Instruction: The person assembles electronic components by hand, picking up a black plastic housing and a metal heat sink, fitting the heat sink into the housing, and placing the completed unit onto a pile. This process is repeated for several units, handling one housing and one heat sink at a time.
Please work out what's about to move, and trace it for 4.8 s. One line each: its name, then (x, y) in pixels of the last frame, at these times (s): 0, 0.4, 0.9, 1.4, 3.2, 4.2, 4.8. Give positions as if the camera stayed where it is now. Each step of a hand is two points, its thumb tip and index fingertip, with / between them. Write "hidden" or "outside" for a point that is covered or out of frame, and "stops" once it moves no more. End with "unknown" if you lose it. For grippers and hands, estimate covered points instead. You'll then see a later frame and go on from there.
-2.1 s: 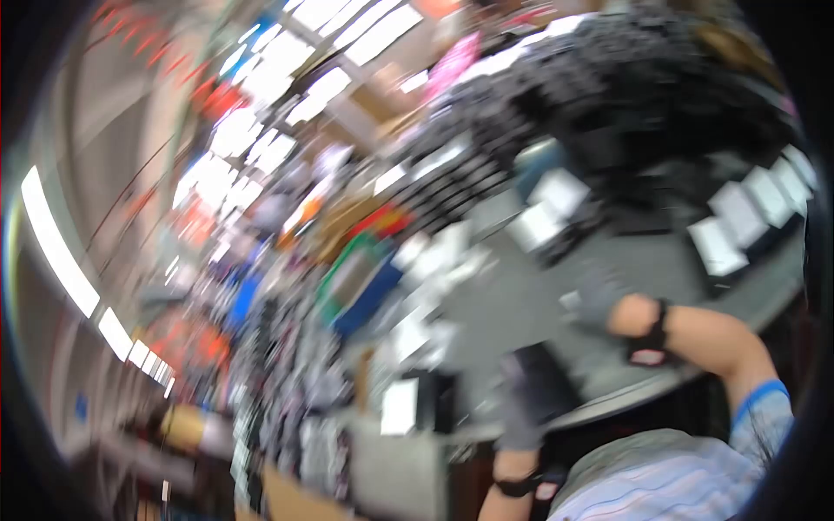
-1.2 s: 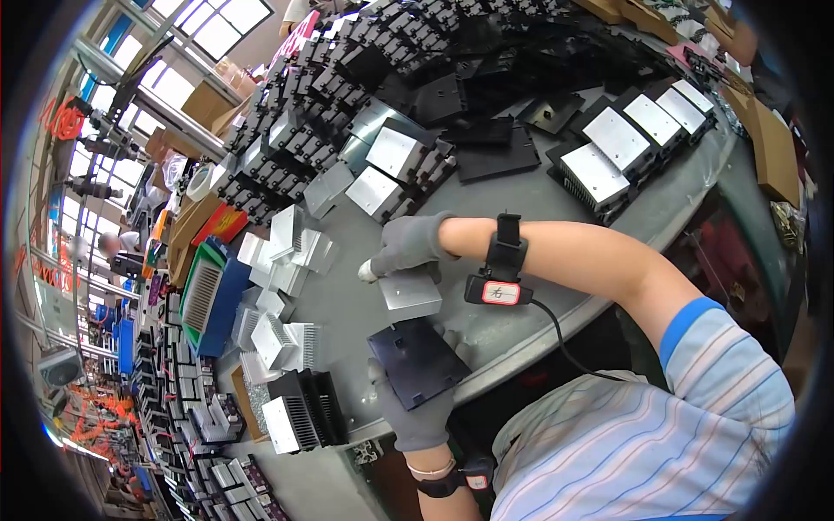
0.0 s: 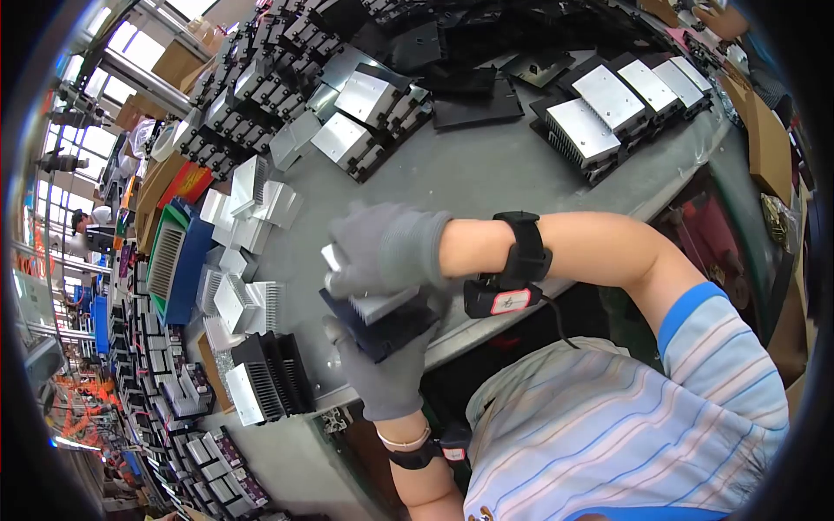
black plastic housing: (380, 328) (390, 340) (383, 343) (383, 335) (338, 250) stops
silver finned heat sink: (369, 294) (364, 329) (357, 335) (360, 323) (318, 236) (308, 239) (308, 239)
black plastic housing: (459, 83) (459, 83) (459, 83) (459, 83) (459, 83) (423, 236) (421, 236)
silver finned heat sink: (248, 185) (248, 185) (248, 185) (248, 185) (288, 176) (384, 183) (384, 176)
left hand: (324, 321)/(362, 281) (372, 316)/(353, 292) (355, 317)/(354, 286) (360, 313)/(350, 289) (409, 247)/(393, 224) (438, 249)/(395, 222) (398, 231)/(382, 211)
right hand: (343, 278)/(359, 250) (334, 316)/(354, 288) (322, 324)/(345, 298) (333, 311)/(348, 292) (299, 199)/(308, 175) (384, 151)/(368, 171) (382, 148)/(366, 155)

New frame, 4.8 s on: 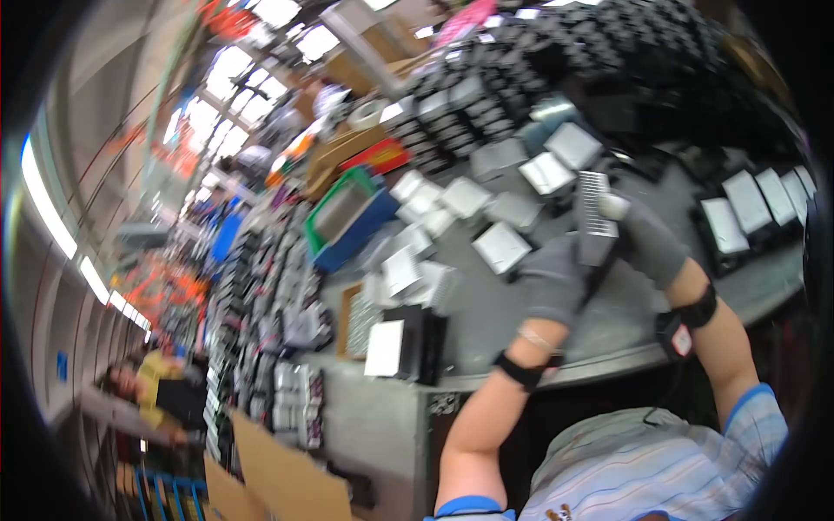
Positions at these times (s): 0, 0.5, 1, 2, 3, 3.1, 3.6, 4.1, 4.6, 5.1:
black plastic housing: (593, 274) (550, 293) (556, 320) (539, 330) (492, 306) (490, 317) (479, 345) (495, 311) (495, 238) (507, 248)
silver finned heat sink: (596, 219) (571, 264) (555, 292) (536, 300) (512, 352) (518, 357) (522, 368) (528, 342) (484, 249) (494, 241)
black plastic housing: (602, 242) (602, 242) (602, 242) (602, 242) (602, 242) (602, 242) (602, 242) (602, 242) (588, 244) (585, 256)
left hand: (582, 263)/(574, 244) (523, 279)/(548, 261) (544, 286)/(539, 271) (552, 308)/(525, 286) (496, 349)/(506, 323) (513, 341)/(504, 326) (471, 354)/(481, 327) (448, 394)/(474, 311) (472, 251)/(464, 246) (478, 242)/(465, 238)
right hand: (605, 199)/(585, 198) (553, 253)/(573, 225) (548, 283)/(564, 243) (525, 293)/(544, 258) (524, 363)/(524, 316) (540, 370)/(531, 328) (553, 387)/(547, 342) (538, 385)/(530, 318) (571, 314)/(550, 274) (580, 205)/(550, 182)

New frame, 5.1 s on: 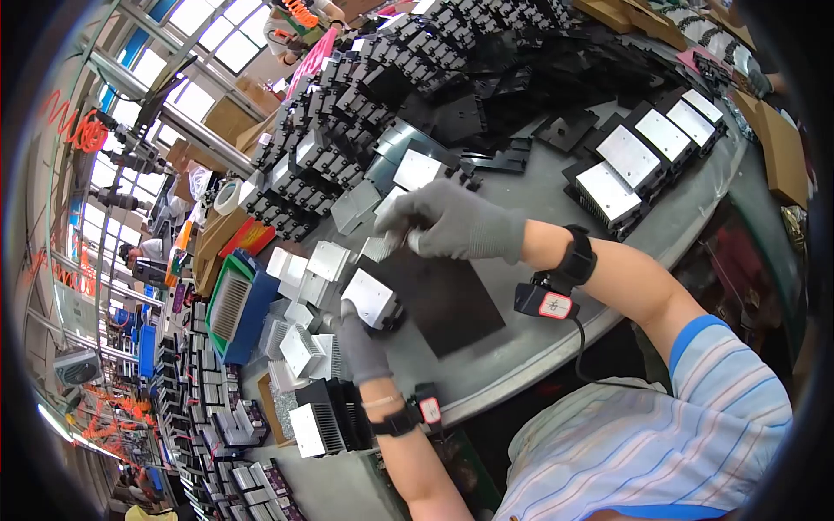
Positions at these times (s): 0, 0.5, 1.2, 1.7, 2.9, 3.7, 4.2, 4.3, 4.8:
black plastic housing: (382, 300) (391, 280) (391, 280) (391, 280) (391, 280) (391, 280) (391, 280) hidden hidden
black plastic housing: (440, 302) (380, 383) (383, 357) (362, 352) (447, 365) (409, 356) (383, 279) (388, 263) (391, 258)
silver finned heat sink: (379, 246) (379, 246) (366, 253) (380, 244) (429, 345) (377, 338) (365, 282) (368, 261) (371, 257)
black plastic housing: (499, 158) (499, 158) (499, 158) (499, 158) (499, 158) (499, 158) (499, 158) (481, 156) (508, 143)
left hand: (349, 306)/(340, 302) (359, 397)/(374, 371) (356, 374)/(381, 336) (339, 361)/(358, 332) (402, 346)/(435, 319) (386, 343)/(374, 328) (348, 279)/(358, 270) (352, 263)/(358, 256) (352, 249)/(363, 245)
right hand: (421, 249)/(382, 236) (369, 251)/(353, 240) (391, 249)/(350, 232) (369, 216)/(397, 244) (417, 347)/(424, 309) (378, 351)/(363, 314) (425, 157)/(424, 147) (484, 150)/(486, 142) (531, 130)/(536, 127)

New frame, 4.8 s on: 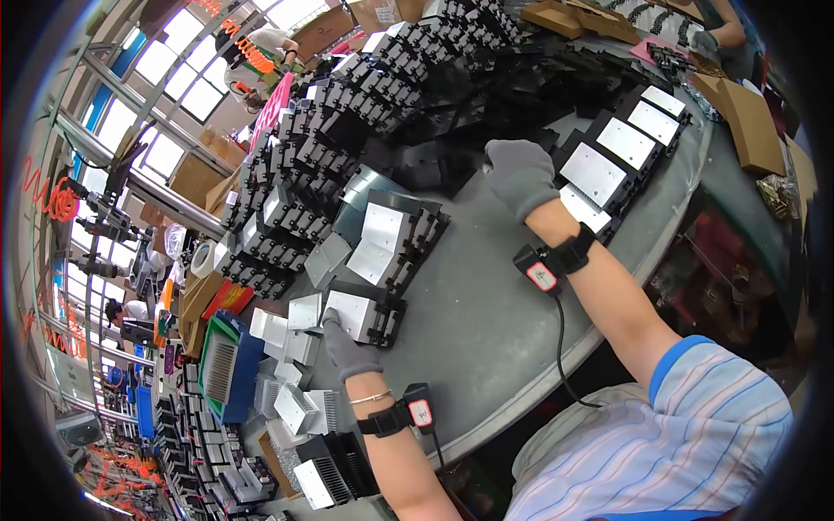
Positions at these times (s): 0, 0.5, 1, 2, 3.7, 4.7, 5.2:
black plastic housing: (367, 313) (381, 281) (379, 272) stops
silver finned heat sink: (348, 314) (352, 256) stops
black plastic housing: (469, 180) (399, 261) (363, 426) (380, 426) (388, 413) (415, 420) (414, 425)
silver finned heat sink: (305, 311) (305, 311) (304, 311) (408, 368) (362, 357) (381, 413) (386, 416)
left hand: (328, 308)/(339, 301) (339, 276)/(347, 265) (331, 456)/(350, 406) (343, 442)/(371, 404) (437, 402)/(364, 400) (400, 407)/(387, 385) (422, 410)/(382, 388)
right hand: (490, 164)/(495, 160) (440, 236)/(442, 251) (328, 355)/(328, 338) (423, 365)/(388, 370) (362, 375)/(374, 360) (364, 413)/(375, 383) (374, 423)/(380, 386)

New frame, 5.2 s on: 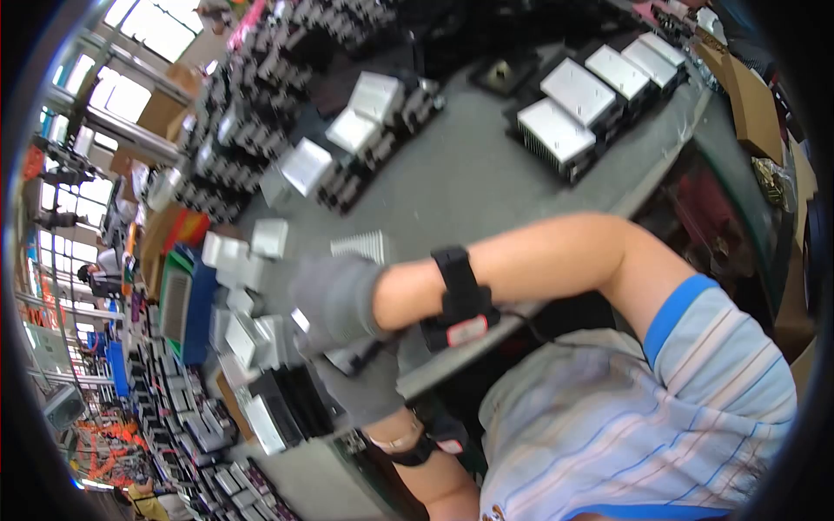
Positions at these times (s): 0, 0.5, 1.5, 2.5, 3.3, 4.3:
black plastic housing: (362, 354) (337, 113) (360, 132) stops
silver finned heat sink: (332, 344) (313, 108) (338, 123) stops
silver finned heat sink: (360, 249) (360, 249) (347, 264) (414, 229) (414, 213) (372, 234)
black plastic housing: hidden hidden hidden (230, 119) (347, 325) (372, 303)
left hand: (367, 334)/(329, 312) (288, 339)/(310, 294) (254, 245)/(248, 235) (220, 137)/(216, 136) (346, 340)/(315, 318) (327, 317)/(351, 270)
right hand: (316, 351)/(326, 308) (304, 121)/(318, 96) (380, 288)/(342, 246) (441, 274)/(405, 223) (393, 165)/(418, 221) (334, 243)/(364, 219)

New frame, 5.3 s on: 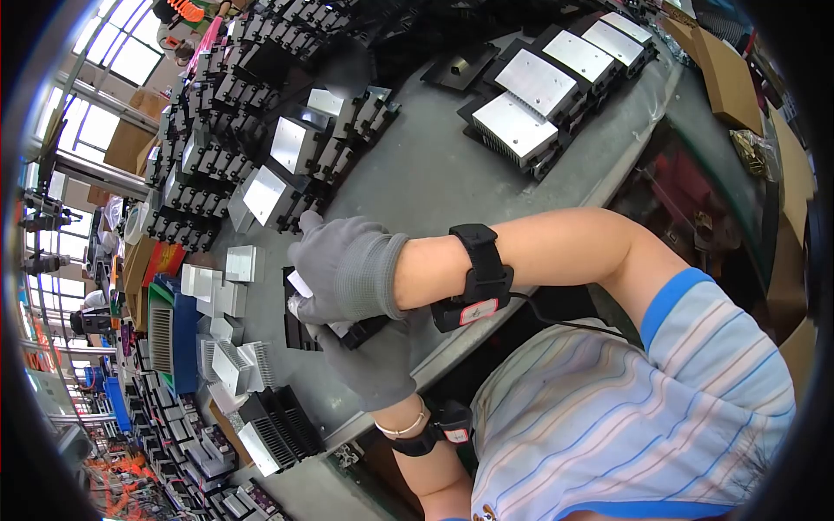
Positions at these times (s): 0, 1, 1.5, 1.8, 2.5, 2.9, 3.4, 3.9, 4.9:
silver finned heat sink: (326, 309) (312, 327) (304, 331) (299, 335) (193, 277) (229, 257) (251, 266) (190, 237) (310, 100)
black plastic housing: (357, 331) (334, 339) (329, 342) (327, 346) (215, 282) (252, 275) (226, 263) (207, 254) (329, 114)
silver finned heat sink: (241, 206) (241, 206) (241, 206) (241, 206) (245, 195) (247, 189) (235, 244) (264, 264) (373, 233)
left hand: (306, 319)/(340, 275) (296, 321)/(326, 287) (290, 322)/(317, 287) (282, 328)/(311, 292) (253, 297)/(227, 285) (269, 208)/(251, 175) (256, 254)/(221, 241) (281, 278)/(250, 252) (387, 251)/(343, 194)
right hand: (305, 306)/(329, 266) (295, 312)/(319, 276) (290, 317)/(313, 280) (284, 323)/(305, 286) (169, 276)/(189, 252) (208, 258)/(230, 236) (252, 282)/(261, 250) (199, 244)/(194, 226) (416, 54)/(407, 46)

